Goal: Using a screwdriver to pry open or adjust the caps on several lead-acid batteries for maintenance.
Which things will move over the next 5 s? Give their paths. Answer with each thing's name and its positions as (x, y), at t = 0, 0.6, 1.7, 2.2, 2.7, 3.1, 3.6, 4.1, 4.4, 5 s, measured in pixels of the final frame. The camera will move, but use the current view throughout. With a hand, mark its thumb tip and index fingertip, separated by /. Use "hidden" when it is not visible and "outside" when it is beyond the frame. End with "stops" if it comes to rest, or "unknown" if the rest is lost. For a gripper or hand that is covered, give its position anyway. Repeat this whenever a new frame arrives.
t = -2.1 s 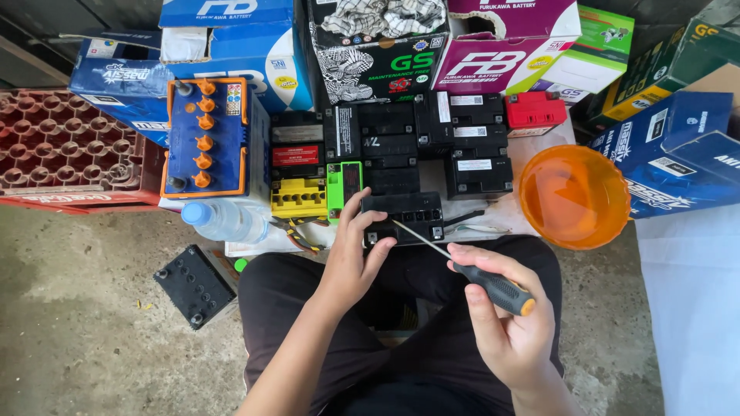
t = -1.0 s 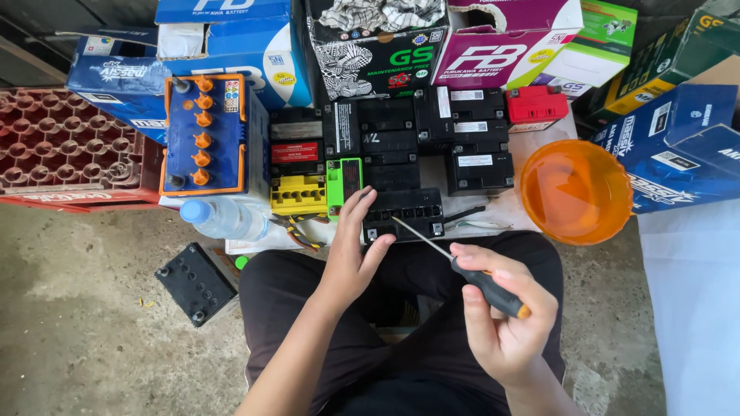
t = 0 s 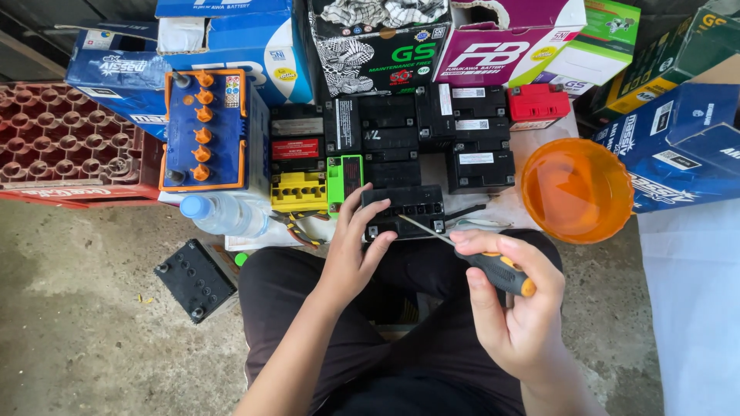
black and orange screwdriver: (476, 258) (472, 280) (501, 261) (492, 235) (491, 273) (489, 245) (472, 259) (483, 289) (476, 281) (484, 273)
right hand: (470, 275)/(505, 240) (466, 298)/(505, 296) (504, 276)/(543, 267) (492, 249)/(522, 225) (491, 285)/(530, 283) (490, 260)/(530, 238) (465, 274)/(499, 259) (480, 303)/(517, 306) (472, 298)/(509, 295) (483, 288)/(520, 281)

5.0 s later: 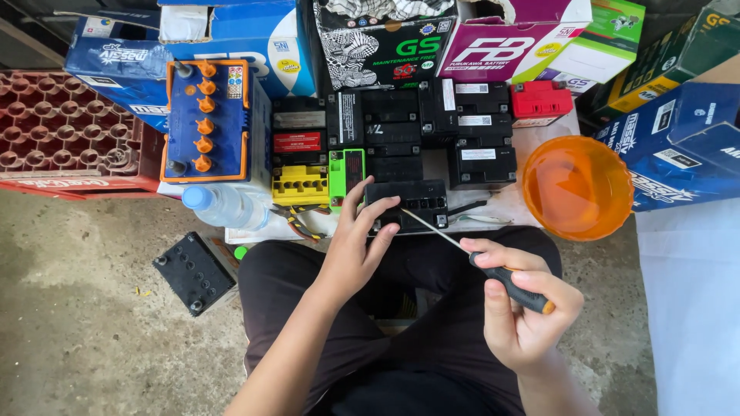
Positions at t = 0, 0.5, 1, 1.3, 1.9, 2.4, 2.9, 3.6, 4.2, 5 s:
black and orange screwdriver: (488, 268) (485, 269) (504, 275) (501, 276) (504, 278) (510, 276) (509, 275) (508, 274) (511, 274) (515, 277)
left hand: (398, 229)/(396, 200) (398, 229)/(400, 203) (397, 229)/(400, 207) (397, 225)/(398, 206) (399, 220)/(396, 209) (400, 218)/(398, 207) (401, 215)/(402, 203) (399, 218)/(398, 208) (398, 217)/(395, 209) (404, 229)/(407, 214)
right hand: (486, 283)/(525, 277) (480, 284)/(518, 281) (509, 288)/(549, 290) (505, 291)/(546, 290) (507, 290)/(549, 290) (520, 287)/(560, 286) (517, 285)/(556, 284) (516, 284)/(556, 283) (520, 283)/(557, 281) (524, 286)/(565, 285)

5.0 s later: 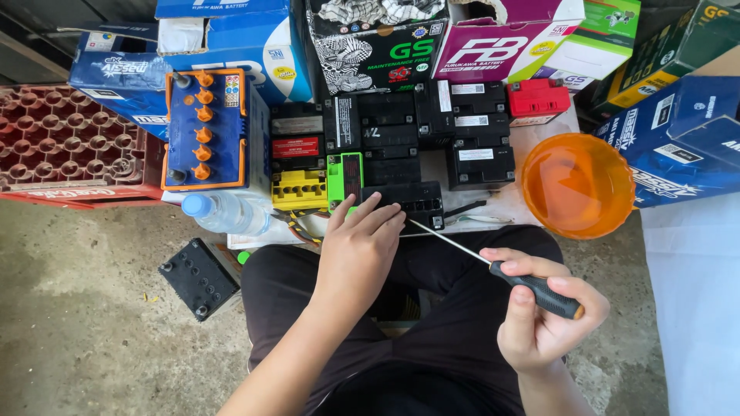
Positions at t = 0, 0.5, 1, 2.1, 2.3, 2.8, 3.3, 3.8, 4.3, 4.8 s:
black and orange screwdriver: (508, 275) (514, 276) (556, 262) (486, 280) (485, 277) (476, 222) (471, 221) (475, 219) (486, 219) (497, 208)
black plastic battery cover strip: (465, 208) (465, 208) (465, 208) (465, 208) (465, 208) (465, 208) (457, 209) (452, 210) (449, 211) (464, 192)
left hand: (398, 230)/(401, 215) (390, 220)/(408, 199) (419, 234)/(428, 220) (452, 264)/(443, 233) (448, 265)/(437, 223) (386, 207)/(372, 184) (385, 206)/(384, 176) stops
right hand: (517, 284)/(556, 282) (532, 286)/(569, 280) (586, 259)/(620, 234) (463, 268)/(464, 257) (461, 266)/(463, 252) (463, 225)/(463, 215) (442, 213)/(442, 207) (450, 208)/(448, 201) (463, 215)/(461, 208) (477, 200)/(474, 190)

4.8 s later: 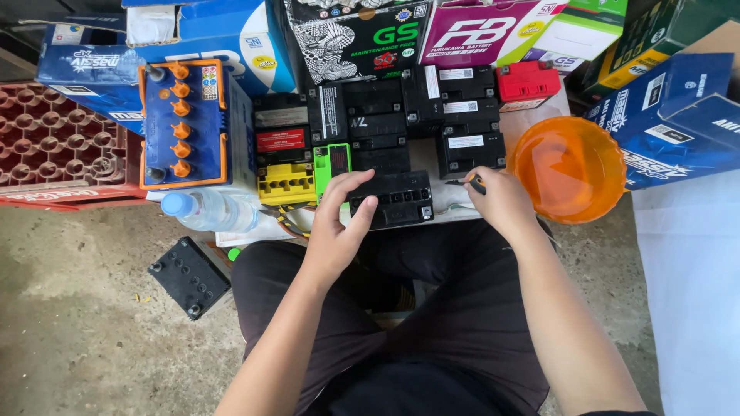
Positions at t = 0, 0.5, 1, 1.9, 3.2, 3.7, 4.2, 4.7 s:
black and orange screwdriver: (490, 196) (486, 207) (499, 200) (475, 259) (450, 270) (416, 234) (430, 247) (444, 287)
black plastic battery cover strip: (456, 181) (455, 196) (464, 200) stops
left hand: (373, 200)/(373, 170) (373, 199)/(374, 172) (374, 200)/(372, 170) (386, 228)/(362, 167) (382, 230)/(357, 188) (384, 231)/(362, 195) (383, 229)/(373, 194) (387, 232)/(378, 198)
right hand: (469, 189)/(467, 178) (463, 200)/(469, 193) (483, 198)/(489, 187) (464, 273)/(493, 255) (441, 280)/(467, 267) (405, 244)/(410, 199) (418, 258)/(433, 238) (433, 297)/(460, 292)

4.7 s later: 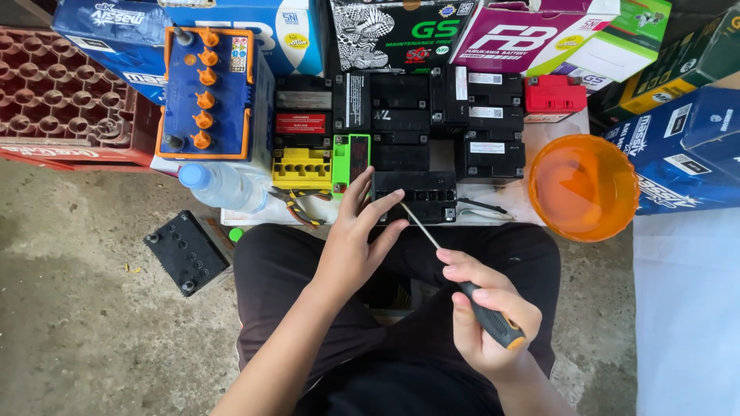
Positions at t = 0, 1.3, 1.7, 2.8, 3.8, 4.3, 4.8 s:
black and orange screwdriver: (469, 288) (466, 283) (472, 278) (499, 265) (522, 272) (494, 278) (491, 276)
left hand: (407, 228)/(402, 193) (403, 224)/(396, 190) (399, 221)/(397, 193) (395, 214)/(396, 195) (441, 258)/(439, 249) (453, 272)/(451, 262) (454, 271)/(456, 260)
right hand: (455, 297)/(488, 295) (452, 298)/(483, 298) (463, 292)/(491, 288) (498, 283)/(532, 272) (501, 268)/(509, 247) (464, 277)/(462, 267) (460, 276)/(456, 267)

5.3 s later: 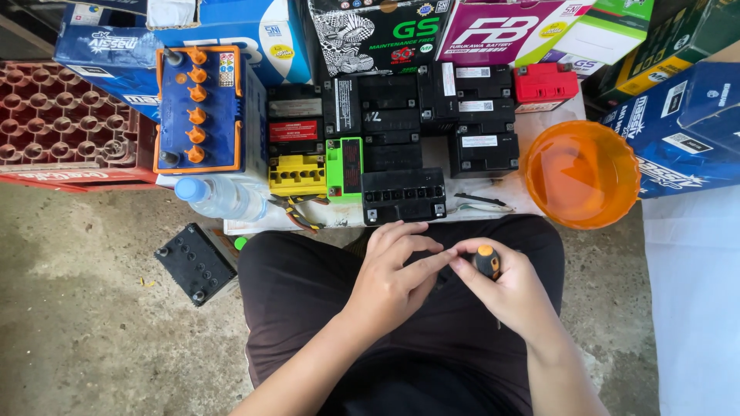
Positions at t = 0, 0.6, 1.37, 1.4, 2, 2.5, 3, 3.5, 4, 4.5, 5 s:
black and orange screwdriver: (487, 265) (465, 202) (472, 214) (472, 213) (545, 204) (483, 252) (454, 244) (433, 235) (412, 256) (420, 275) (422, 225)
left hand: (436, 270)/(451, 254) (384, 226)/(381, 197) (380, 234)/(373, 195) (380, 234)/(374, 195) (383, 237)/(365, 194) (381, 218)/(358, 175) (380, 218)/(359, 171) (378, 218)/(357, 172) (378, 217)/(356, 174) (380, 218)/(357, 184) (380, 219)/(355, 183)
right hand: (455, 266)/(453, 255) (452, 206)/(458, 198) (451, 207)/(450, 191) (451, 208)/(449, 191) (531, 197)/(544, 175) (473, 260)/(531, 238) (439, 260)/(463, 226) (417, 250)/(447, 226) (393, 267)/(415, 261) (407, 289)/(436, 285) (406, 234)/(434, 213)

